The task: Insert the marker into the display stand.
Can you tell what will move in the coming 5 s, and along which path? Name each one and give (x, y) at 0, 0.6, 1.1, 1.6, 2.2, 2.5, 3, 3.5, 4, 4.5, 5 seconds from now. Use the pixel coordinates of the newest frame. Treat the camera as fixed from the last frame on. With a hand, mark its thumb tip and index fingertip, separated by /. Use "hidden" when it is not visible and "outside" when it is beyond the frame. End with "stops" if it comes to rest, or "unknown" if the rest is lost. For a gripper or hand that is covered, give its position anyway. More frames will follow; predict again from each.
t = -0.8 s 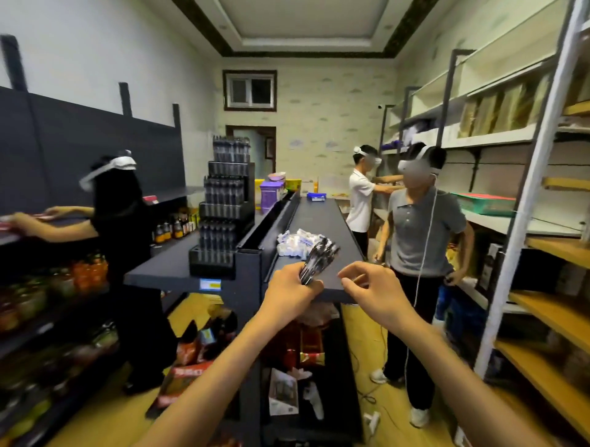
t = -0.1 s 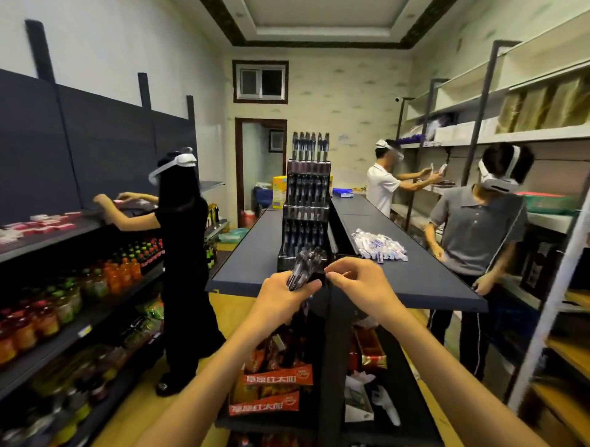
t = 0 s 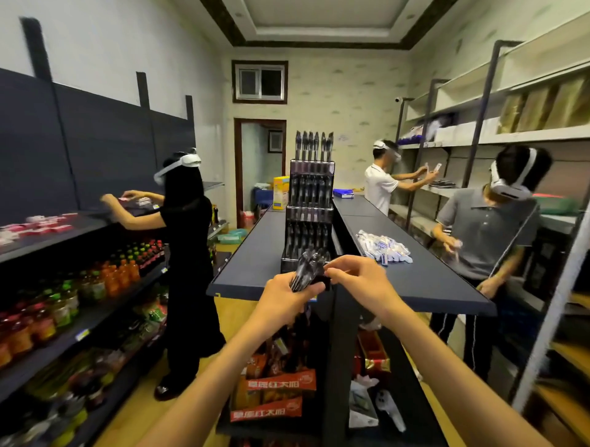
bunch of black pens: (309, 269) (288, 240) (263, 240) (272, 234) (277, 233) (279, 233) (284, 233) (275, 229) (274, 226) (283, 230) (289, 230)
black pen: hidden (304, 244) (299, 235) (291, 241) (290, 251) hidden hidden hidden hidden hidden hidden
left hand: (324, 283)/(319, 290) (299, 242)/(295, 258) (271, 246)/(257, 261) (277, 245)/(266, 253) (285, 241)/(282, 247) (287, 242)/(283, 248) (286, 250)/(279, 253) (277, 236)/(270, 250) (274, 238)/(271, 246) (287, 239)/(279, 249) (293, 239)/(291, 248)
right hand: (327, 269)/(324, 269) (311, 236)/(307, 239) (302, 219)/(306, 222) (289, 225)/(293, 229) (287, 238)/(294, 245) (283, 227)/(285, 234) (309, 225)/(302, 231) (306, 220)/(306, 224) (295, 231)/(300, 237) (289, 226)/(288, 232) (302, 223)/(297, 227)

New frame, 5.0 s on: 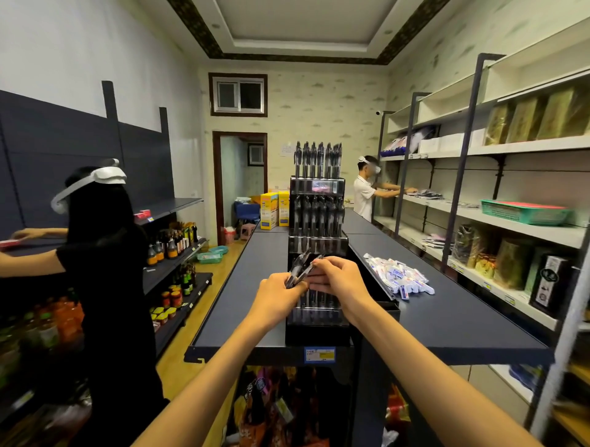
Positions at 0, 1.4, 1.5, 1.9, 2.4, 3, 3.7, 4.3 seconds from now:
black pen: (307, 269) (318, 290) (318, 294) hidden hidden hidden hidden hidden
black pen: hidden hidden hidden hidden (321, 256) (329, 267) (329, 296) hidden
black pen: hidden hidden hidden hidden (295, 269) (286, 261) (291, 262) (318, 271)
left hand: (304, 282)/(301, 294) (294, 268)/(281, 288) (295, 269)/(283, 290) (309, 270)/(303, 292) (307, 278)/(304, 294) (289, 282)/(279, 287) (290, 280)/(281, 289) (317, 283)/(310, 285)
right hand: (315, 261)/(308, 266) (314, 280)/(320, 290) (316, 283)/(323, 292) (305, 265)/(300, 264) (327, 242)/(330, 247) (325, 256)/(331, 257) (324, 291)/(333, 291) (326, 257)/(327, 260)

